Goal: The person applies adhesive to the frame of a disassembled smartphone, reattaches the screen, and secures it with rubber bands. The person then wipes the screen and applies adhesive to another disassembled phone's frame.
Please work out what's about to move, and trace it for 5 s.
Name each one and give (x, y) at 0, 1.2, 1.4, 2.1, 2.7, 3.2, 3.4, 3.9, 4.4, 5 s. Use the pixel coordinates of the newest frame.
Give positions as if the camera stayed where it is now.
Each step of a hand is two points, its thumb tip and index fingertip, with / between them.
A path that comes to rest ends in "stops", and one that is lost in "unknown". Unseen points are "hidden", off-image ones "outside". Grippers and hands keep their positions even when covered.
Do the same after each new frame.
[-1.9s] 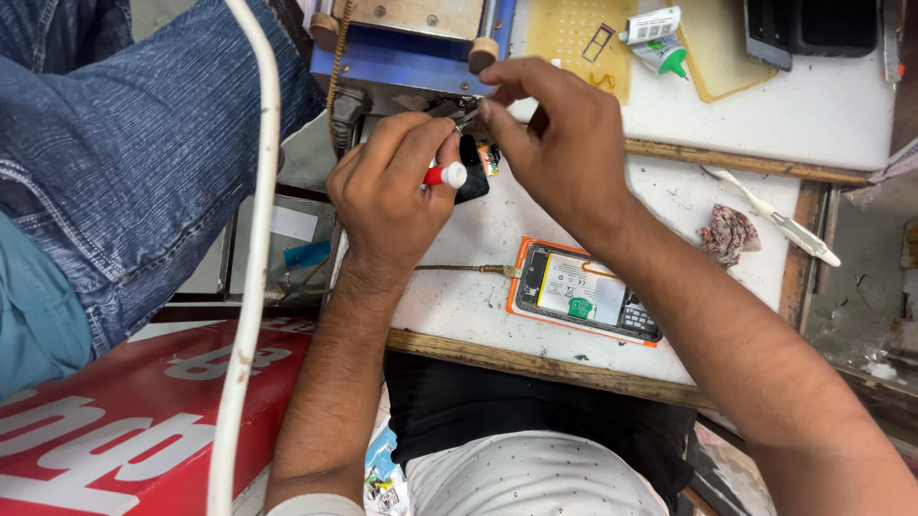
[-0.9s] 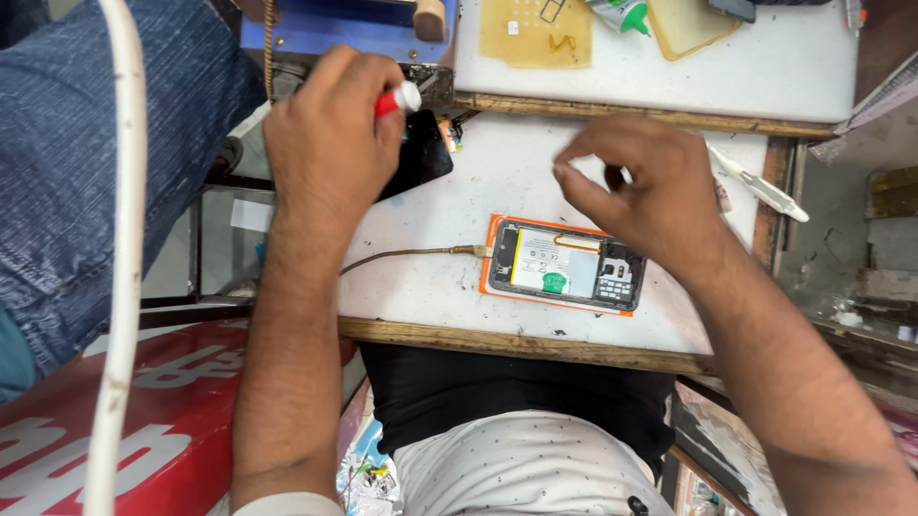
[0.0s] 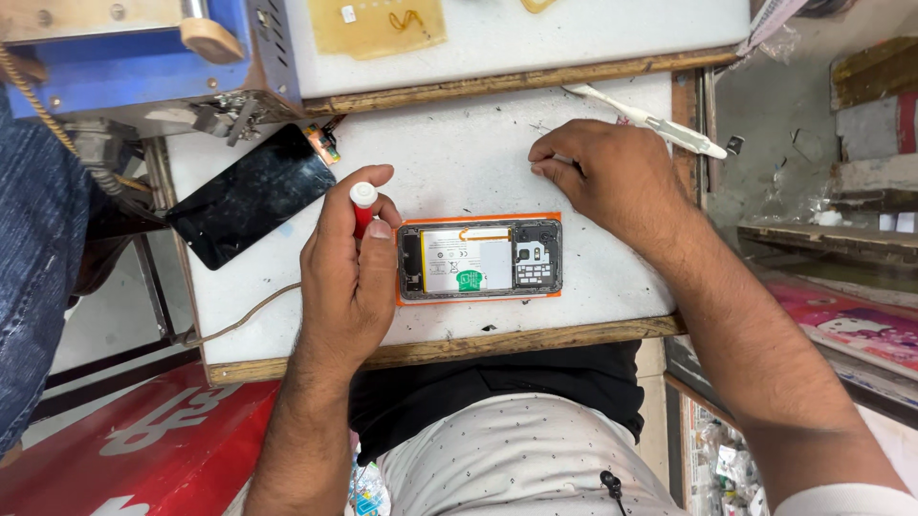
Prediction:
red screwdriver with white cap: (363, 215) (500, 311) (514, 320) (532, 252) (544, 257) (545, 261) (540, 268) (580, 269) (579, 266) (587, 256)
left hand: (374, 225)/(386, 175) (538, 331)/(493, 285) (557, 333)/(522, 305) (554, 259)/(535, 232) (562, 269)/(553, 242) (559, 276)/(553, 247) (560, 278)/(577, 254) (568, 285)/(635, 267) (576, 275)/(643, 265) (573, 263)/(640, 246)
right hand: (536, 172)/(543, 159) (545, 307)/(565, 291) (548, 304)/(566, 288) (600, 253)/(601, 234) (553, 296)/(566, 251) (550, 298)/(564, 254) (554, 299)/(564, 258) (588, 236)/(589, 208) (525, 168)/(518, 154) (630, 242)/(634, 239)

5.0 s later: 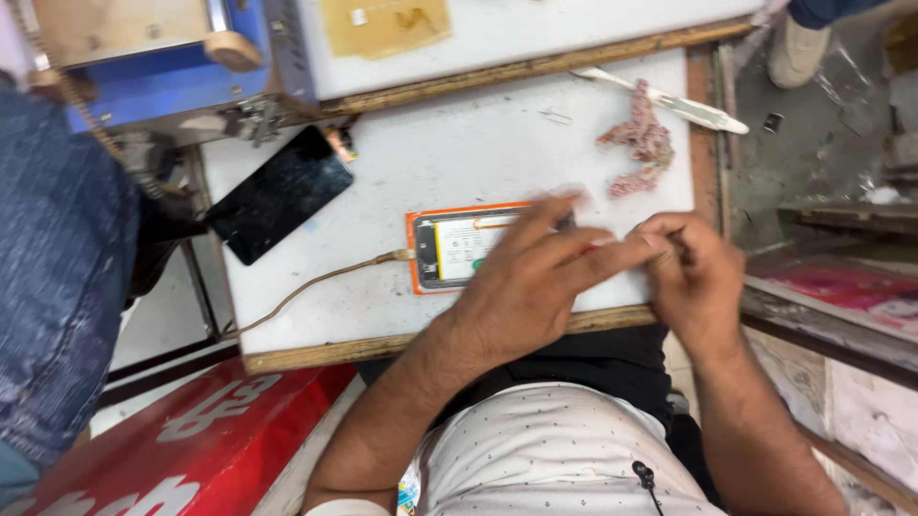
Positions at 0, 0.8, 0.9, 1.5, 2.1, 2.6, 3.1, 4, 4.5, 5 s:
red screwdriver with white cap: (592, 249) (568, 246) (516, 267) (539, 316) (541, 310) (486, 221) (495, 221) (499, 227) hidden hidden
left hand: (580, 257)/(645, 237) (556, 255)/(583, 216) (540, 266)/(527, 234) (552, 316)/(537, 302) (561, 310)/(541, 296) (512, 216)/(479, 191) (515, 219)/(493, 195) (514, 228)/(495, 207) (516, 239)/(549, 205) (527, 234)/(560, 196)
right hand: (642, 233)/(647, 229) (623, 267)/(625, 263) (610, 274)/(614, 270) (557, 301)/(566, 291) (557, 300)/(567, 285) (581, 278)/(587, 276) (578, 280)/(584, 277) (579, 282)/(585, 281) (578, 283)/(582, 281) (568, 286)/(577, 266)

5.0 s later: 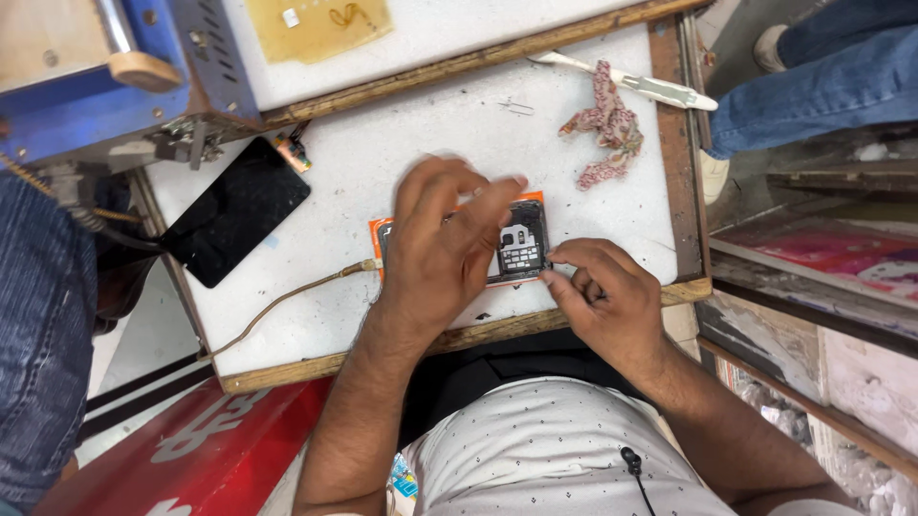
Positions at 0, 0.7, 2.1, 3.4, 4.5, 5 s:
red screwdriver with white cap: hidden hidden hidden (183, 201) (177, 161) (339, 180)
left hand: (500, 232)/(528, 192) (503, 228)/(537, 186) (509, 237)/(540, 198) (188, 149)/(152, 143) (177, 150)/(165, 141) (355, 198)/(351, 146)
right hand: (550, 279)/(558, 258) (533, 286)/(542, 246) (536, 286)/(543, 246) (551, 271)/(547, 255) stops

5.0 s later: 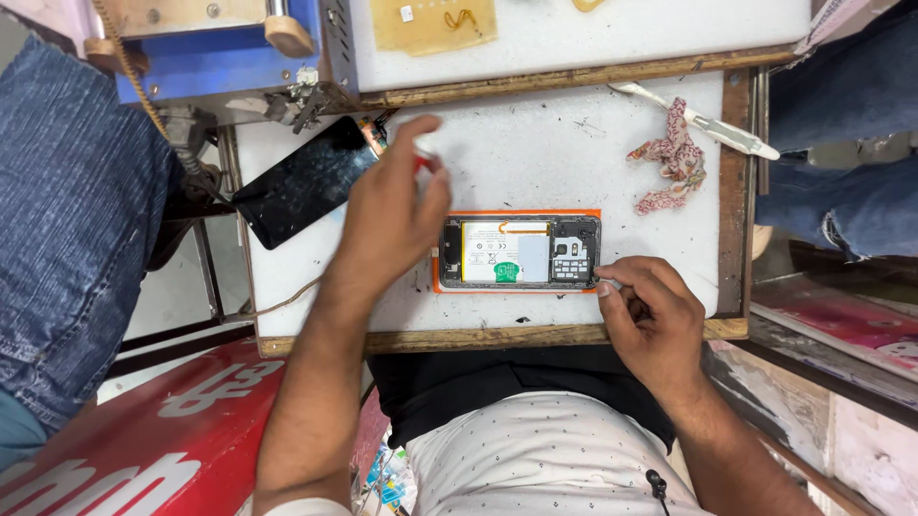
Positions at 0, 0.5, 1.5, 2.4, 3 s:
red screwdriver with white cap: (420, 161) (408, 152) (497, 244) (506, 250) (539, 288)
left hand: (431, 180)/(439, 132) (446, 161)/(385, 108) (529, 258)/(491, 202) (532, 262)/(503, 214) (565, 300)/(535, 258)
right hand: (605, 284)/(601, 269) (607, 286)/(605, 273) (594, 288)/(597, 267) (590, 293)/(594, 272) (581, 306)/(588, 299)

